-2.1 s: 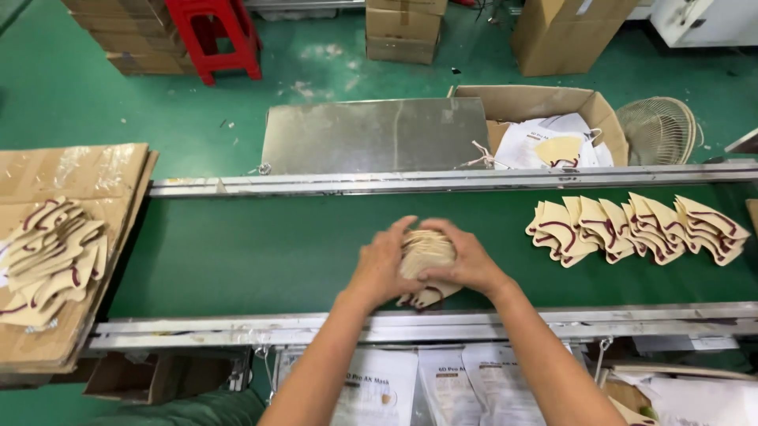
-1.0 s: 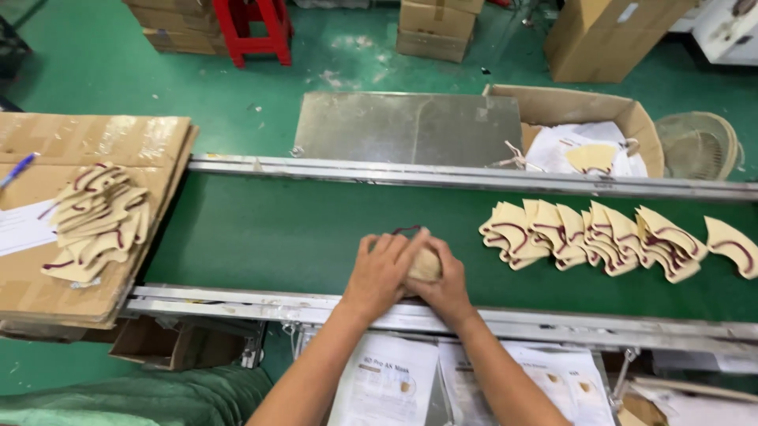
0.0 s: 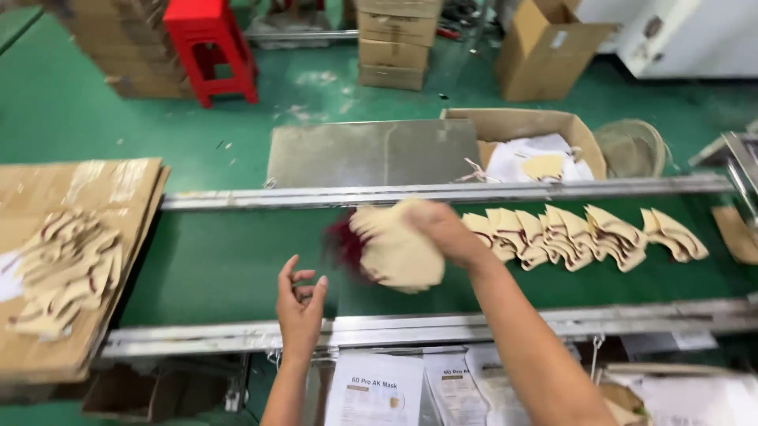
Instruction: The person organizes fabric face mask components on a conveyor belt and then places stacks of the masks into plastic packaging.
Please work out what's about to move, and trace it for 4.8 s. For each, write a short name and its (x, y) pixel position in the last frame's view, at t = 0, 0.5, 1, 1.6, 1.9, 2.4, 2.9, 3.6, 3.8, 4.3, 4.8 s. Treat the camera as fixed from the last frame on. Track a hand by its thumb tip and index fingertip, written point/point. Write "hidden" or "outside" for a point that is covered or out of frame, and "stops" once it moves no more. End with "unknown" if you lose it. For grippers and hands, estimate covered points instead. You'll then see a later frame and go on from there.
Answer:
stack of beige masks: (393, 246) (401, 279) (412, 291) (450, 351) (415, 373) outside (427, 351) (445, 371) (443, 368) (462, 389) hidden
white printed mask pouch: (375, 393) (375, 393) (375, 393) (391, 415) outside outside (394, 424) outside outside outside outside
left hand: (323, 277)/(295, 255) (402, 302)/(393, 235) (383, 296)/(357, 248) (390, 400)/(394, 389) (390, 421)/(385, 408) (403, 415)/(394, 404) (433, 404)/(428, 393) (445, 425)/(423, 353) (448, 409)/(419, 361) outside/(439, 391) outside/(443, 398)
right hand: (391, 226)/(388, 222) (391, 285)/(399, 259) (420, 294)/(421, 266) (448, 343)/(446, 319) (413, 395)/(408, 355) outside (436, 383)/(421, 344) (468, 399)/(454, 378) (474, 407)/(456, 387) (484, 424)/(472, 412) outside/(467, 425)

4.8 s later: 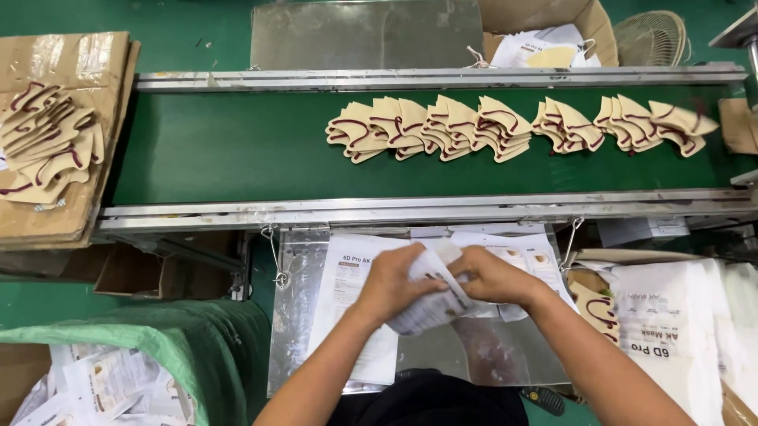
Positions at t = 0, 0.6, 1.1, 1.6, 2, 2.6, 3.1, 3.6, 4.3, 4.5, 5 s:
white printed mask pouch: (429, 293) (420, 286) (413, 283) (427, 280) (456, 270) (446, 268) stops
stack of beige masks: (429, 128) (429, 128) (429, 128) (429, 128) (429, 128) (375, 119) (363, 121) (354, 125) (412, 124) (413, 128) (385, 132)
left hand: (443, 287)/(429, 262) (418, 260)/(416, 258) (415, 255)/(406, 258) (408, 234)/(410, 242) (466, 274)/(446, 241) (384, 209)/(382, 195) (334, 136)/(299, 122) (321, 106)/(347, 122) (402, 174)/(397, 106) (412, 176)/(403, 114) (388, 177)/(376, 106)
right hand: (458, 292)/(450, 288) (425, 271)/(423, 257) (417, 266)/(430, 262) (470, 291)/(469, 297) (487, 171)/(509, 145) (421, 143)/(416, 121) (368, 157)/(376, 114) (350, 181)/(358, 125) (415, 151)/(433, 82) (404, 162)/(424, 84) (375, 165)/(383, 114)

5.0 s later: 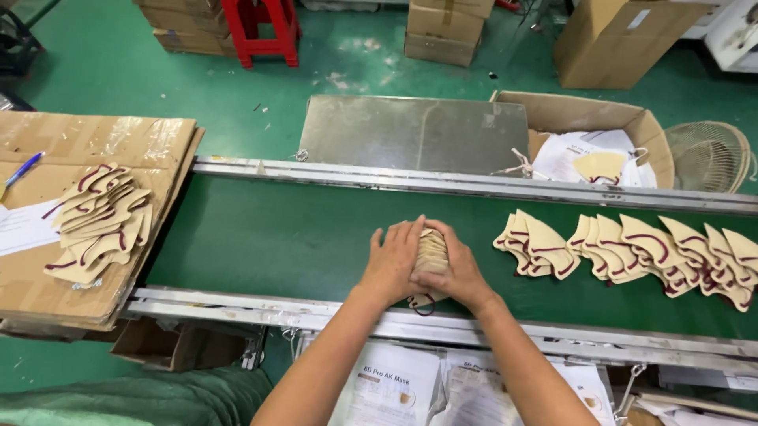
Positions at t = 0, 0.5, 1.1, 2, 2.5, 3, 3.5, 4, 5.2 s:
stack of beige masks: (429, 256) (432, 285) (432, 268) (412, 288) (421, 345) outside outside outside outside
white printed mask pouch: (391, 388) (391, 388) (391, 388) (391, 388) (391, 388) outside outside outside outside
left hand: (424, 287)/(419, 217) (443, 278)/(427, 208) (334, 261)/(329, 250) (423, 300)/(429, 243) (370, 326)/(364, 333) (388, 370)/(386, 367) (410, 421)/(417, 405) outside outside/(422, 385)
right hand: (414, 279)/(426, 225) (434, 256)/(440, 237) (433, 241)/(436, 230) (427, 297)/(437, 254) (448, 307)/(453, 267) (503, 326)/(515, 284) (415, 412)/(419, 354) (469, 384)/(472, 351) (486, 422)/(469, 403)

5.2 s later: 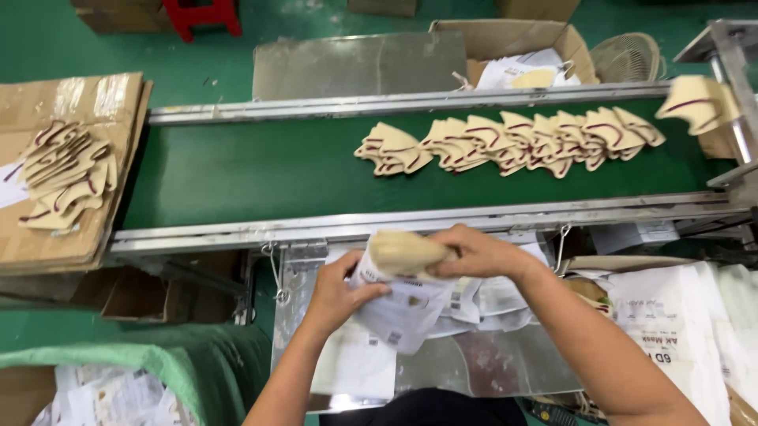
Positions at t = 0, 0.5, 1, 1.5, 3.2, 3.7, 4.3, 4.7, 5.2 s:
white printed mask pouch: (400, 302) (427, 301) (416, 305) (418, 311) hidden hidden hidden hidden hidden
stack of beige masks: (393, 149) (393, 149) (393, 149) (393, 149) (393, 149) (341, 149) (365, 150) (378, 163) (379, 171)
left hand: (395, 292)/(380, 255) (426, 309)/(406, 280) (410, 275)/(407, 276) (396, 269)/(393, 275) (217, 266)/(206, 247) (320, 116)/(294, 125) (355, 126)/(348, 141) (370, 149)/(363, 142) (368, 153)/(363, 147)
right hand: (436, 275)/(421, 265) (438, 291)/(426, 284) (411, 286)/(412, 279) (479, 311)/(477, 309) (490, 187)/(491, 179) (466, 135)/(466, 124) (378, 139)/(381, 132) (434, 132)/(430, 128) (447, 139)/(443, 116)

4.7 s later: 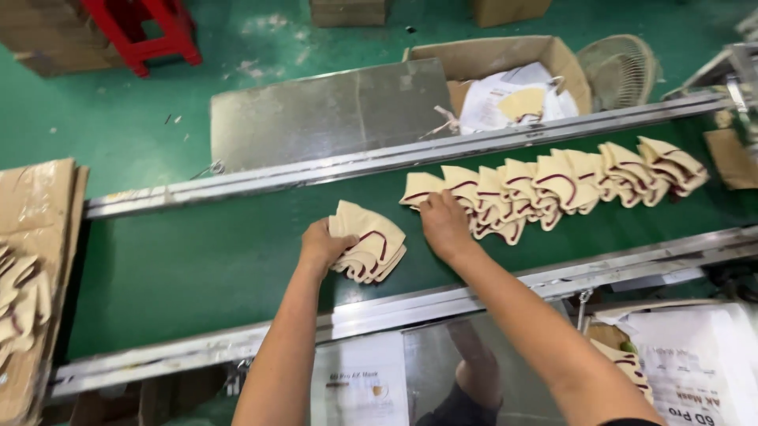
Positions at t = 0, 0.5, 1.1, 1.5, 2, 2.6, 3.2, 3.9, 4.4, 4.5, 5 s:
stack of beige masks: (367, 241) (370, 251) (348, 259) (351, 258) (362, 243) (365, 243) (389, 263) (372, 300) (405, 396) (418, 368) (440, 395)
left hand: (357, 239)/(348, 229) (355, 246)/(349, 236) (331, 255)/(323, 246) (333, 257)/(324, 249) (354, 243)/(340, 222) (353, 243)/(336, 218) (386, 301)/(367, 227) (319, 307)/(298, 260) (311, 339)/(307, 315) (351, 362)/(348, 327) (426, 425)/(425, 384)
right hand: (428, 216)/(424, 211) (447, 240)/(440, 213) (400, 206)/(400, 201) (414, 232)/(417, 228) (421, 238)/(426, 213) (399, 258)/(407, 203) (385, 297)/(376, 221) (385, 275)/(361, 271) (424, 390)/(414, 391) (421, 380)/(422, 370) outside/(433, 391)

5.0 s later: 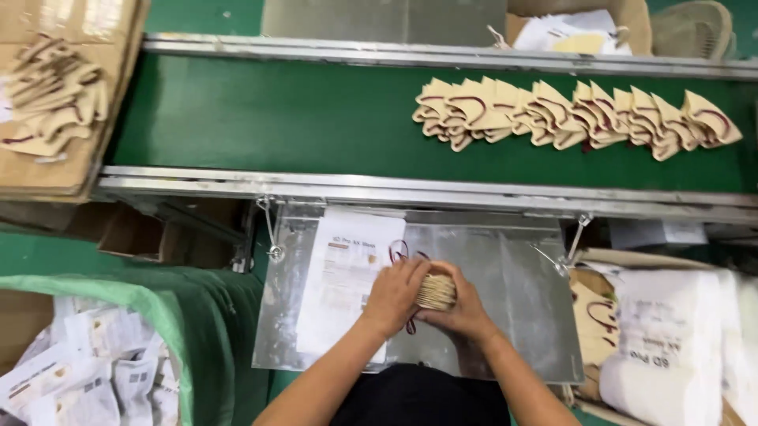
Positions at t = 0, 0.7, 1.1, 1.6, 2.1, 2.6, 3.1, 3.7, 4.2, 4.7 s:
stack of beige masks: (435, 291) (464, 269) (455, 267) (495, 265) (460, 238) (459, 230) (458, 242) (457, 271) hidden hidden
white printed mask pouch: (351, 282) (387, 283) (415, 304) (410, 280) (422, 278) (437, 275) (442, 288) (448, 292) (440, 300) (424, 301)
left hand: (418, 299)/(425, 262) (392, 286)/(401, 275) (416, 296)/(415, 289) (438, 286)/(434, 273) (448, 282)/(449, 271) (463, 286)/(462, 280) (447, 281)/(426, 240) (454, 297)/(435, 266) (440, 271)/(438, 268) (413, 258)/(412, 259)
right hand: (420, 316)/(431, 264) (464, 265)/(470, 240) (439, 286)/(438, 249) (501, 270)/(479, 233) (459, 254)/(447, 215) (462, 239)/(462, 213) (475, 270)/(461, 247) (474, 290)/(459, 274) (468, 272)/(460, 256) (464, 308)/(461, 305)

